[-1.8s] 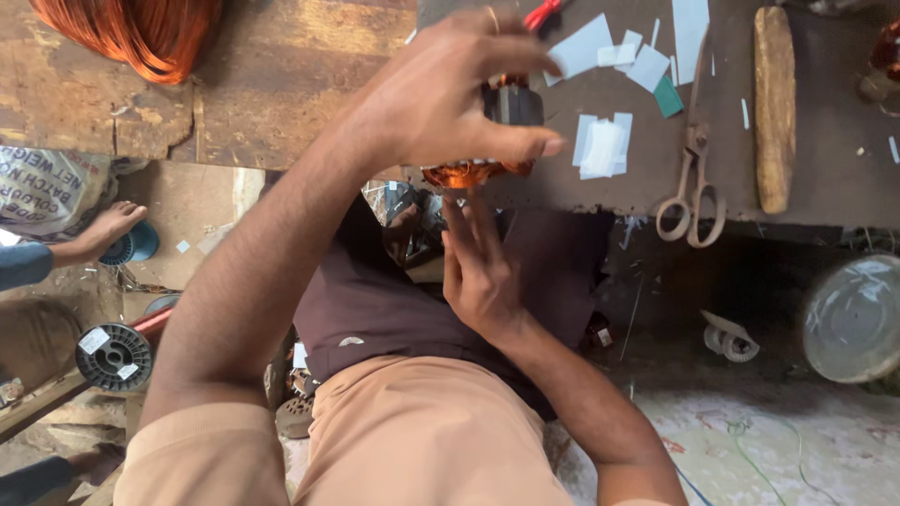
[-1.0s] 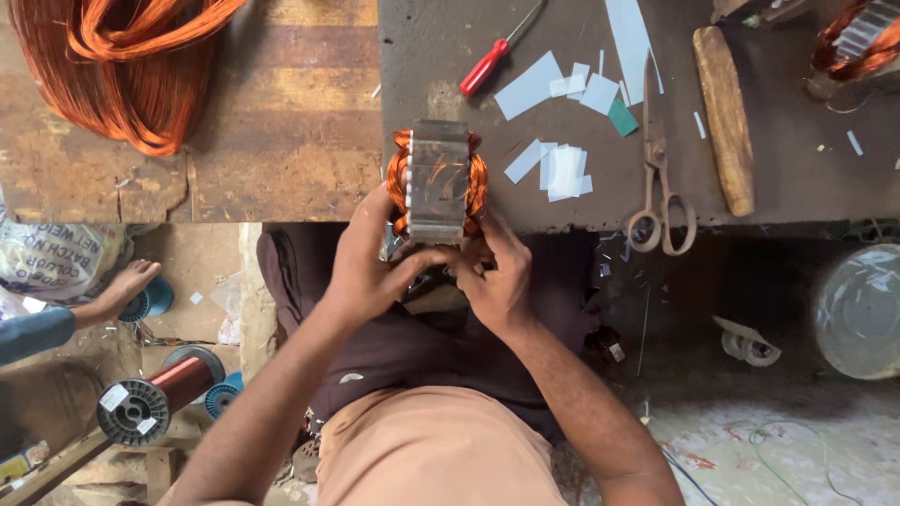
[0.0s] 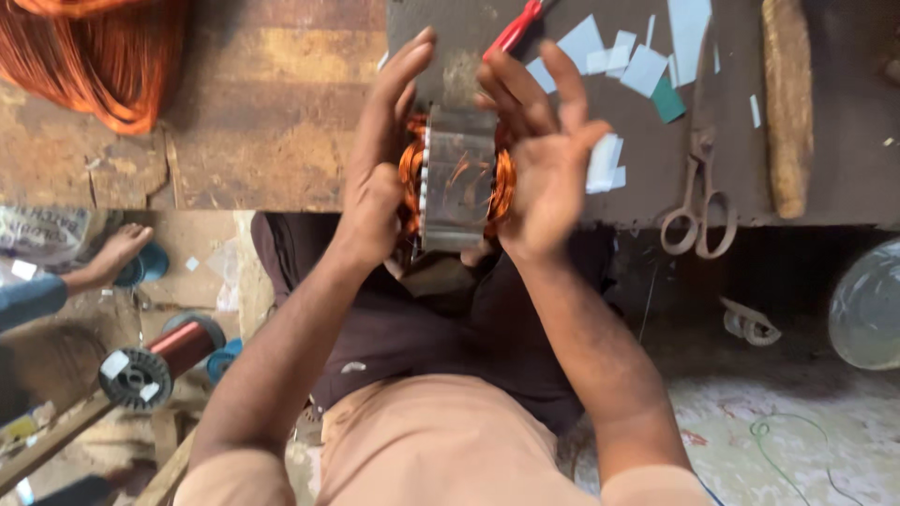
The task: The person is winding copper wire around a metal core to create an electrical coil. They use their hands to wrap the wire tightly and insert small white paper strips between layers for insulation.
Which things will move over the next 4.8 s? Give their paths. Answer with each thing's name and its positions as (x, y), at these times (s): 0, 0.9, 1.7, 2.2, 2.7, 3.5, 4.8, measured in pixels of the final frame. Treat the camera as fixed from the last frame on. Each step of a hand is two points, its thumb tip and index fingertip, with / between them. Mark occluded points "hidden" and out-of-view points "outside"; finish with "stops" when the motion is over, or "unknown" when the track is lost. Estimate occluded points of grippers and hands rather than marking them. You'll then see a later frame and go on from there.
metal stator core with copper windings: (458, 179) (425, 216) (437, 195) (425, 164) (427, 165) (427, 159) (429, 142)
red-handled screwdriver: (526, 17) (526, 17) (555, 8) (495, 283) (455, 296) (432, 261) (447, 282)
left hand: (383, 197)/(417, 71) (422, 245)/(387, 176) (468, 247)/(396, 128) (432, 180)/(396, 109) (440, 177)/(404, 107) (434, 173)/(411, 85) (437, 126)/(427, 76)
right hand: (611, 138)/(553, 65) (520, 176)/(524, 165) (477, 72)/(466, 59) (492, 300)/(506, 282) (443, 295)/(443, 279) (410, 257)/(410, 230) (412, 396)/(471, 373)

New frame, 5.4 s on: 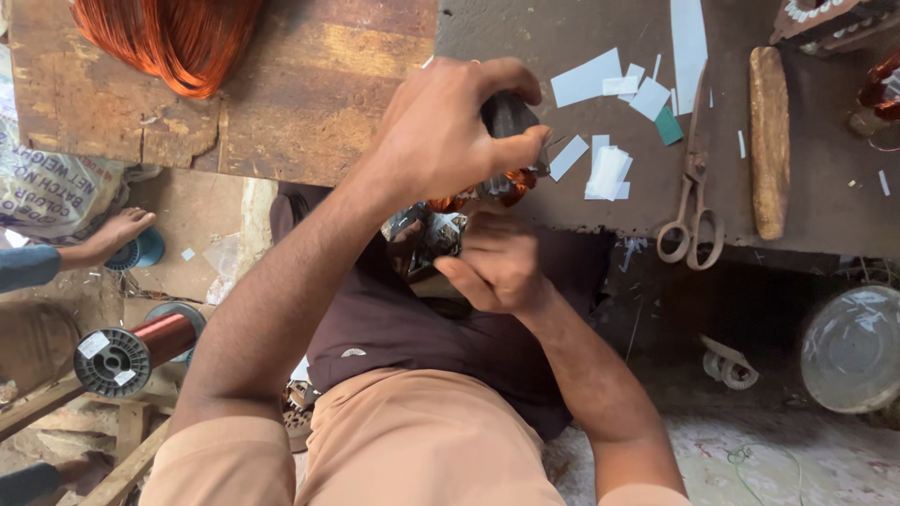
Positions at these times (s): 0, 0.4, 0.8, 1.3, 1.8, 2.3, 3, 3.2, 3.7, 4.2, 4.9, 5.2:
metal stator core with copper windings: (503, 141) (514, 136) (480, 136) (468, 159) (475, 160) (464, 182) stops
red-handled screwdriver: (487, 239) (489, 233) (492, 227) (574, 69) stops
copper wire coil loop: outside outside outside outside outside outside outside (301, 69) (448, 411) (496, 448) (495, 403) (510, 473)
curled green insulation sheet: hidden hidden hidden hidden hidden hidden hidden outside (342, 25) (342, 25) (342, 25) hidden
left hand: (533, 139)/(529, 98) (533, 141)/(539, 94) (506, 113)/(492, 58) (466, 202)/(426, 89) (468, 182)/(454, 76) (335, 26)/(357, 0) outside outside (367, 338)/(401, 322) (446, 340)/(464, 351) (355, 344)/(356, 341) (388, 316)/(367, 332)
right hand: (439, 259)/(474, 274) (429, 257)/(478, 274) (448, 303)/(504, 312) (556, 159)/(576, 107) (519, 161)/(530, 130) (548, 187)/(564, 130) (558, 189)/(572, 155) (573, 192)/(578, 164) (530, 372)/(498, 325) (543, 370)/(536, 349) (631, 411)/(622, 404) (657, 379)/(632, 395)

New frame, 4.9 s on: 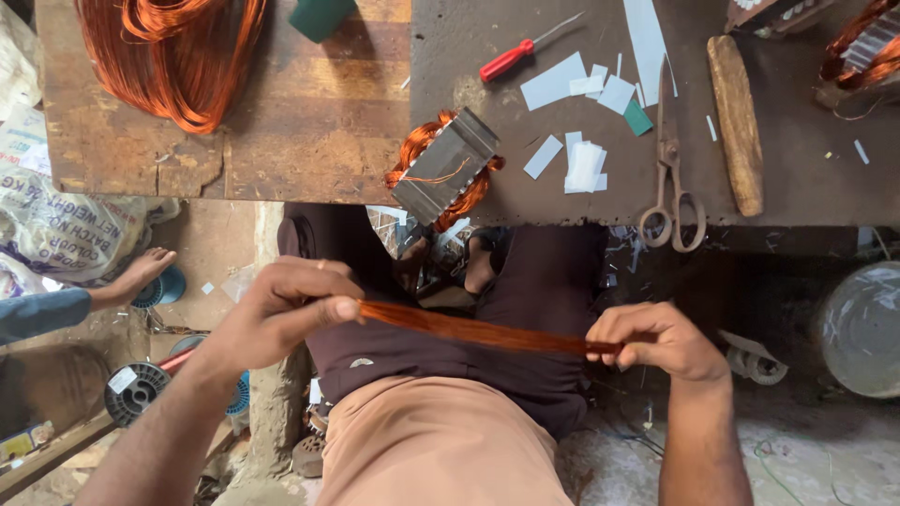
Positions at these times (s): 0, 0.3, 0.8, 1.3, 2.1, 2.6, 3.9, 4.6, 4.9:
metal stator core with copper windings: (444, 169) (444, 169) (444, 169) (444, 169) (432, 154) (430, 170) (409, 156) stops
copper wire coil loop: (478, 332) (489, 371) (503, 286) (495, 272) (572, 279) (527, 223) (509, 162) (502, 166) (503, 184)
left hand: (352, 309)/(355, 312) (379, 278)/(363, 300) (405, 251)/(411, 282) (428, 242)/(439, 274) (451, 152)/(403, 88) (394, 141)/(400, 135) (410, 127)/(409, 116) (412, 129)/(405, 120) (408, 129)/(401, 123)
right hand: (623, 361)/(616, 361) (637, 318)/(618, 340) (633, 298)/(616, 294) (459, 312)/(465, 288) (542, 287)/(553, 282) (508, 245)/(521, 239) (473, 171)/(480, 166) (482, 188)/(476, 166) (549, 196)/(551, 182)

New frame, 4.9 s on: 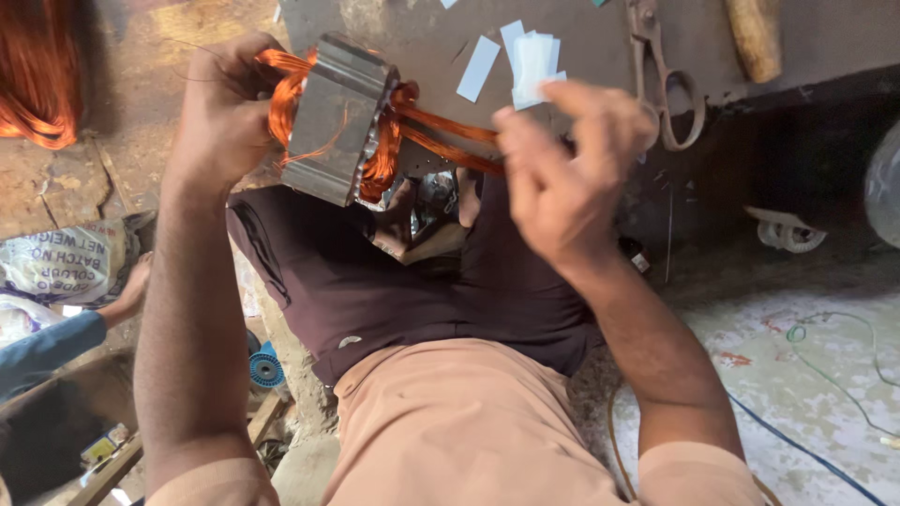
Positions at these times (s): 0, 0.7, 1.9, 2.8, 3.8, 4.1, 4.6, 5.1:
metal stator core with copper windings: (339, 121) (342, 114) (342, 114) (353, 121) (351, 122) (353, 121) (351, 122) (367, 92)
copper wire coil loop: (443, 138) (436, 120) (436, 120) (475, 113) (477, 131) (471, 131) (459, 143) (548, 198)
small white paper strip: (533, 65) (587, 146) (417, 140) hidden hidden hidden hidden hidden
left hand: (317, 94)/(303, 90) (350, 237)/(347, 233) (227, 154)/(230, 156) (338, 91)/(330, 77) (329, 98)/(311, 94) (341, 81)/(324, 92) (291, 65)/(259, 10) (156, 49)/(175, 52)
right hand: (504, 138)/(501, 121) (604, 150)/(619, 143) (431, 155)/(437, 145) (414, 141)/(414, 127) (433, 168)/(409, 144) (427, 167)/(409, 149) (351, 226)/(374, 192) (442, 128)/(415, 138)

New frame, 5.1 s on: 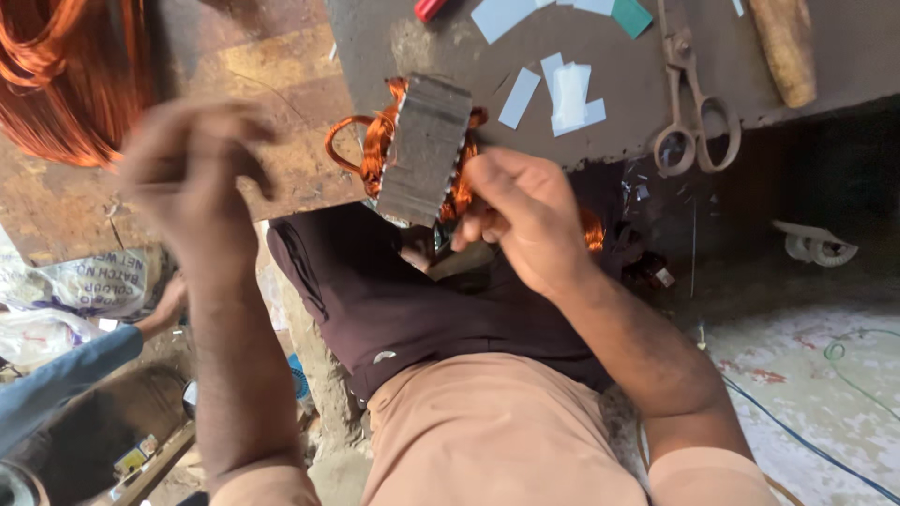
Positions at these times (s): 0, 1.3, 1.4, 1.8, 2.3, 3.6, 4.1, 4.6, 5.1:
copper wire coil loop: (586, 232) (601, 221) (603, 238) (599, 225) (602, 228) (600, 228) stops
left hand: (223, 110)/(239, 111) (349, 144)/(370, 122) (364, 154)/(371, 137) (369, 162)/(379, 139) (371, 163)/(384, 142) (380, 164)/(401, 130) (375, 169)/(392, 141) (372, 170)/(385, 137) (370, 161)/(389, 135)
right hand: (486, 172)/(459, 181) (482, 189)/(491, 177) (481, 197)/(482, 179) (478, 193)/(483, 167) (484, 194)/(477, 172) (476, 183)/(481, 166) stops

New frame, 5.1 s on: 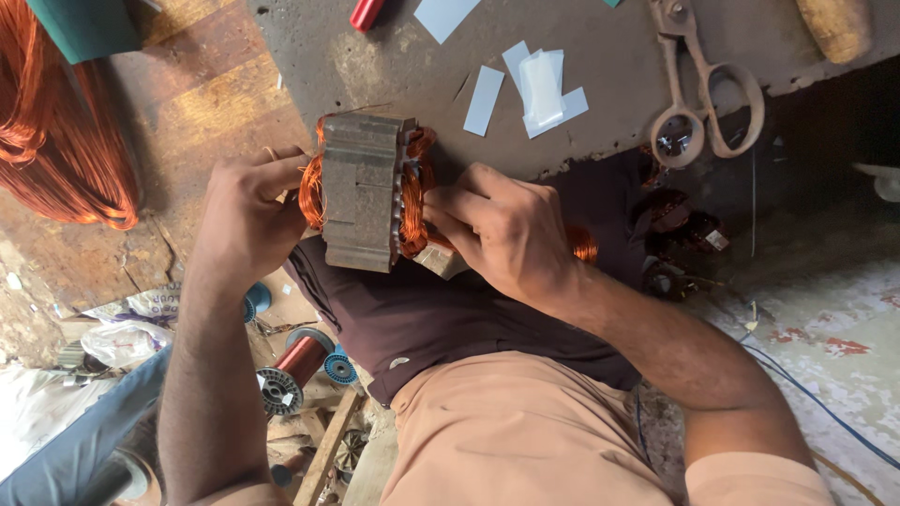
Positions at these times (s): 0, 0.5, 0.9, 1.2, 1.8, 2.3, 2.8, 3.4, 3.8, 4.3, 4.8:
copper wire coil loop: (579, 243) (587, 243) (590, 239) (587, 245) (589, 244) (442, 244) (453, 278) (462, 269) (453, 276) stops
small white paper strip: (484, 100) (484, 100) (484, 100) (484, 100) (484, 100) (484, 100) (484, 100) (484, 100) (484, 100) (472, 96) (472, 137)
left hand: (324, 195)/(336, 167) (331, 192)/(339, 160) (339, 199)/(348, 165) (337, 194)/(346, 175) (338, 196)/(341, 152) (344, 181)/(347, 143) (339, 170)/(347, 137) (338, 169)/(349, 139) (284, 158)/(283, 127) (352, 275)/(345, 268) (420, 308)/(416, 298)
right hand: (431, 214)/(437, 197) (438, 206)/(441, 193) (430, 218)/(434, 196) (431, 207)/(436, 192) (435, 204)/(438, 198) (452, 218)/(423, 196) (455, 231)/(432, 210) (560, 236)/(571, 222) (452, 185)/(468, 121) (456, 216)/(456, 115) (464, 181)/(459, 115)

